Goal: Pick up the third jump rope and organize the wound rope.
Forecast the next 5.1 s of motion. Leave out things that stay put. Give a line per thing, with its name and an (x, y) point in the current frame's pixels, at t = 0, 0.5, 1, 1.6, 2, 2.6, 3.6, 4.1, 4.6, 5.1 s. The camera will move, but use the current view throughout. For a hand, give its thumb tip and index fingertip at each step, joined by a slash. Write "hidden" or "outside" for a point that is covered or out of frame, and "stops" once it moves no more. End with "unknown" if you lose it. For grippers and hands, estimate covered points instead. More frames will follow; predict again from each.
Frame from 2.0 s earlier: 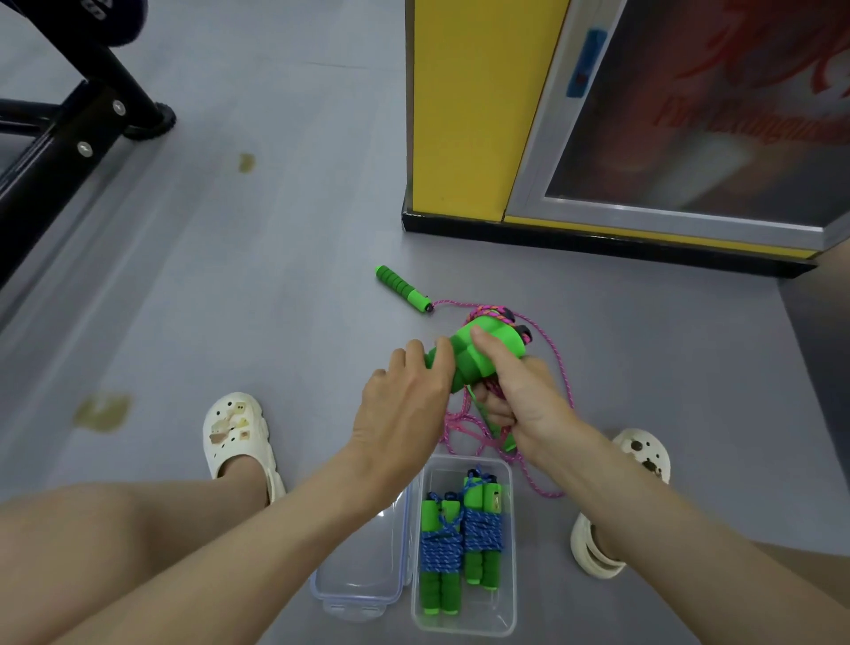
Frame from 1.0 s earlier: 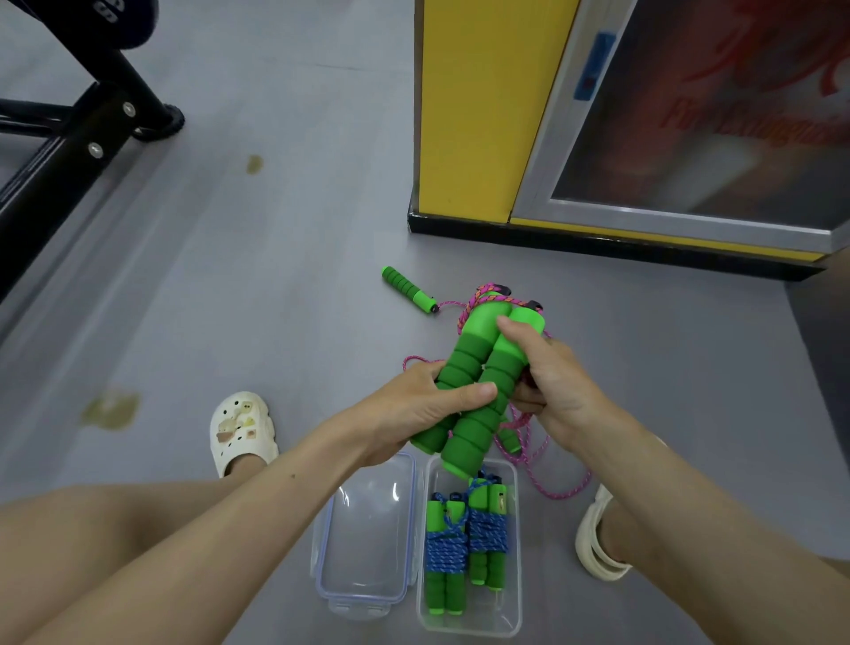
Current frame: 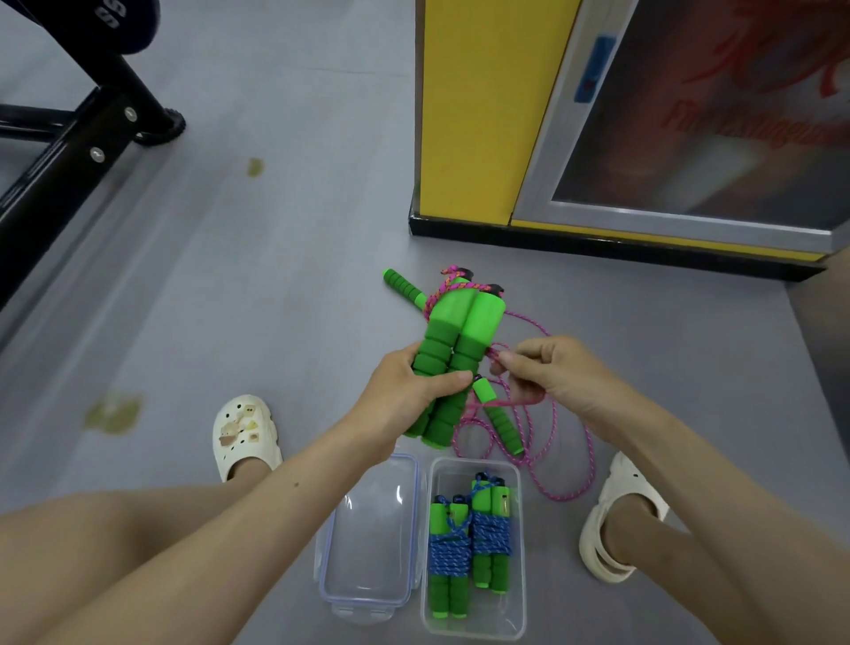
pink jump rope with green handles: (454, 354) (457, 346) (479, 357) (480, 357) (475, 353) (459, 331) (468, 338) (490, 338) (477, 340) (456, 348)
left hand: (469, 379)/(465, 364) (452, 368)/(433, 361) (419, 402)/(435, 351) (487, 357)/(471, 346) (496, 386)/(497, 378) (465, 370)/(444, 352) (406, 391)/(424, 334) (484, 368)/(460, 317) (473, 336)/(480, 358) (469, 382)/(456, 364)
right hand: (498, 357)/(490, 373) (479, 366)/(478, 392) (479, 327)/(495, 400) (506, 314)/(511, 370) (515, 309)/(497, 346) (485, 355)/(482, 364) (472, 329)/(459, 374) (498, 314)/(519, 368) (495, 307)/(514, 373) (488, 346)/(482, 382)

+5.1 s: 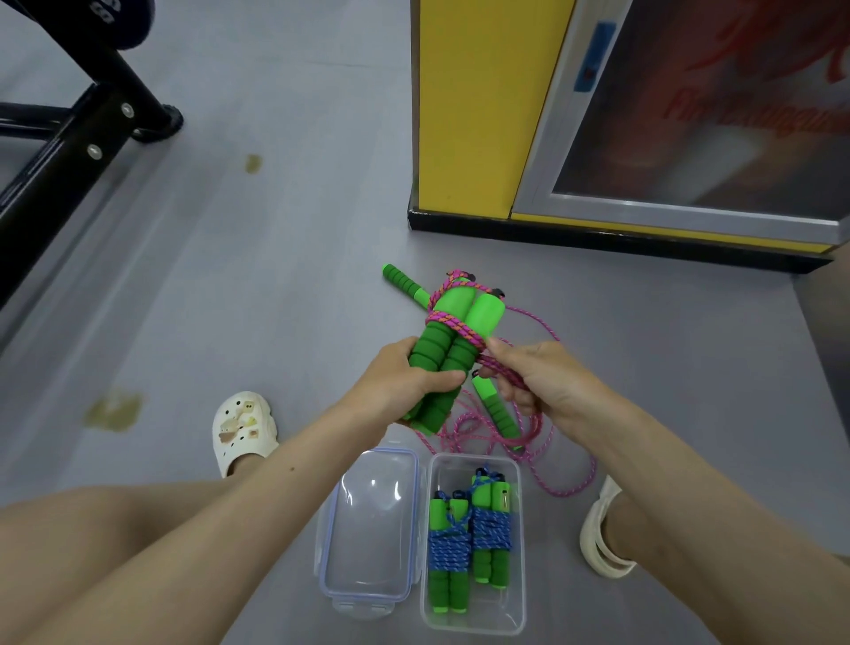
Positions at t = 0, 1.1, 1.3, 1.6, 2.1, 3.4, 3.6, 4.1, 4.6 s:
pink jump rope with green handles: (452, 343) (456, 331) (463, 327) (470, 333) (476, 332) (447, 312) (448, 317) (460, 320) (483, 326)
left hand: (464, 378)/(452, 359) (442, 357)/(428, 327) (447, 364)/(440, 310) (452, 393)/(444, 324) (484, 379)/(464, 303) (456, 342)/(421, 309) (453, 348)/(421, 313) (434, 370)/(437, 306) (444, 404)/(464, 314)
right hand: (484, 341)/(478, 377) (481, 357)/(468, 380) (483, 355)/(459, 368) (472, 331)/(466, 379) (479, 317)/(495, 372) (476, 347)/(462, 358) (473, 353)/(457, 368) (479, 367)/(454, 361) (476, 320)/(463, 357)

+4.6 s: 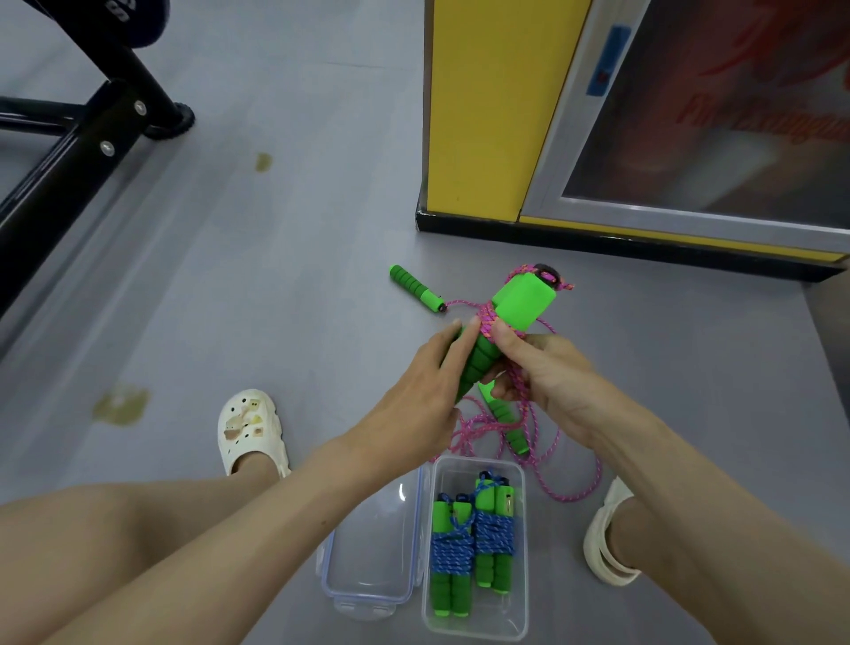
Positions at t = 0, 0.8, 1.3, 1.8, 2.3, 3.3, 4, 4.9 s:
pink jump rope with green handles: (493, 330) (465, 334) (448, 330) (456, 332) (473, 331) (481, 330) (470, 342) (458, 332)
left hand: (452, 407)/(474, 317) (489, 377)/(464, 315) (473, 360)/(445, 320) (465, 378)/(425, 292) (452, 374)/(450, 286) (419, 367)/(449, 315) (476, 362)/(471, 355) (456, 356)/(437, 292)
right hand: (486, 323)/(472, 360) (481, 328)/(480, 381) (479, 360)/(462, 359) (473, 368)/(466, 380) (478, 374)/(468, 379) (480, 309)/(464, 376) (485, 317)/(495, 384) (468, 377)/(457, 388)

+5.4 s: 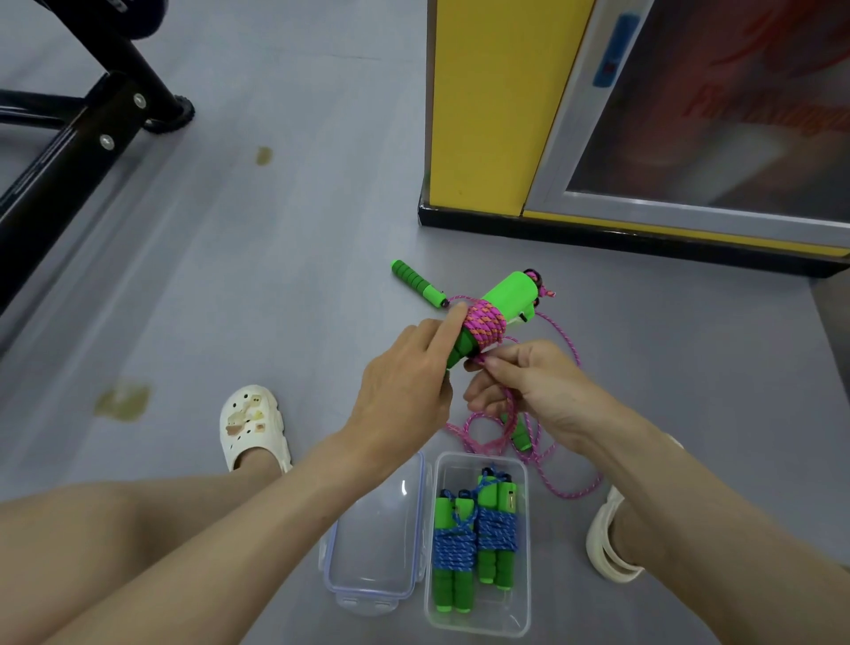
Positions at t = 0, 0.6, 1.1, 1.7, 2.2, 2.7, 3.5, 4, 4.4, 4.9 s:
pink jump rope with green handles: (482, 324) (492, 322) (472, 320) (460, 317) (471, 327) (468, 319) (498, 327) (477, 332) (457, 328) (454, 320)
left hand: (436, 382)/(455, 307) (469, 393)/(489, 319) (473, 355)/(455, 307) (460, 351)/(429, 280) (454, 381)/(452, 301) (429, 374)/(441, 301) (490, 403)/(484, 325) (476, 357)/(460, 345) (470, 363)/(442, 352) (462, 359)/(416, 337)
right hand: (483, 360)/(464, 372) (484, 319)/(479, 365) (483, 321)/(476, 370) (467, 359)/(464, 377) (489, 355)/(471, 382) (475, 365)/(463, 373) (496, 316)/(497, 373) (485, 322)/(487, 381) (479, 336)/(470, 375) (469, 363)/(466, 382)

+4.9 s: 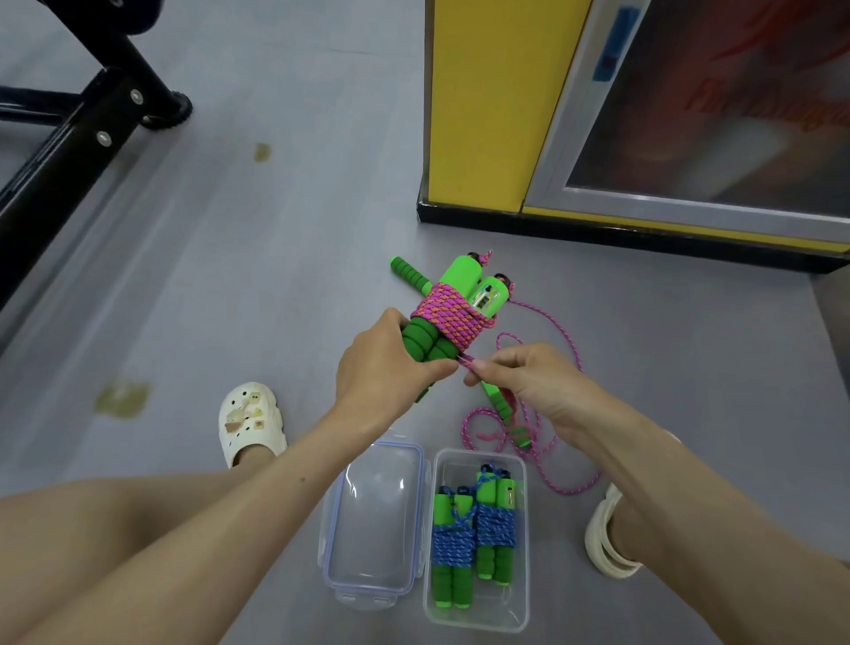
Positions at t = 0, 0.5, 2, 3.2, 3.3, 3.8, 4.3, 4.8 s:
pink jump rope with green handles: (452, 317) (461, 320) (474, 326) (440, 318) (444, 320) (445, 314) (459, 328) (353, 301)
left hand: (459, 355)/(413, 333) (453, 360)/(418, 333) (475, 371)/(454, 315) (463, 357)/(452, 338) (467, 358)/(459, 342) (466, 354)/(457, 335) (477, 373)/(460, 349) (385, 332)/(363, 319)
right hand: (467, 360)/(464, 379) (468, 368)/(456, 385) (468, 339)/(480, 386) (470, 361)/(463, 340) (464, 369)/(466, 338) (481, 372)/(465, 339) (486, 376)/(478, 367) (564, 406)/(540, 408)

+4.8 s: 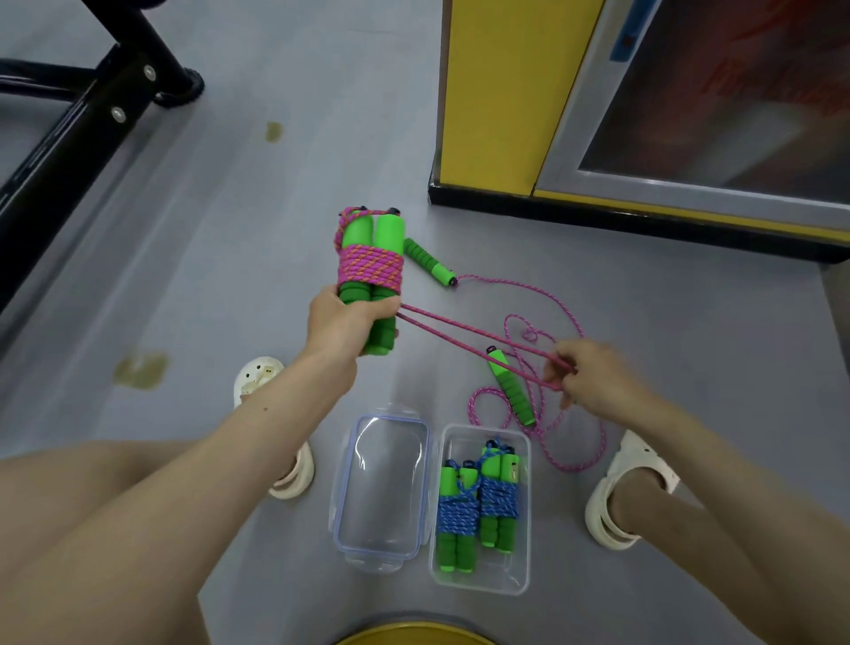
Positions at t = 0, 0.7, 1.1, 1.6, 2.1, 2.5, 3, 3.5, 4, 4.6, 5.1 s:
pink jump rope with green handles: (371, 274) (344, 277) (341, 284) (442, 308) (504, 314) (504, 321) (521, 327) (532, 306) (520, 306) (499, 311) (498, 310)
left hand: (401, 304)/(379, 292) (374, 306)/(349, 297) (372, 311)/(344, 304) (459, 350)/(439, 329) (515, 362)/(492, 330) (508, 362)/(477, 319) (481, 366)/(495, 308) (500, 395)/(498, 298) (527, 353)/(514, 334) (508, 348)/(491, 331) (501, 350)/(473, 310)
right hand: (571, 380)/(548, 381) (634, 357)/(649, 361) (658, 331)/(666, 324) (583, 321)/(579, 305) (514, 358)/(522, 380) (505, 373)/(503, 394) (505, 378)/(500, 396) (503, 309)/(520, 363) (512, 315)/(526, 357) (499, 348)/(511, 379) (506, 365)/(499, 378)

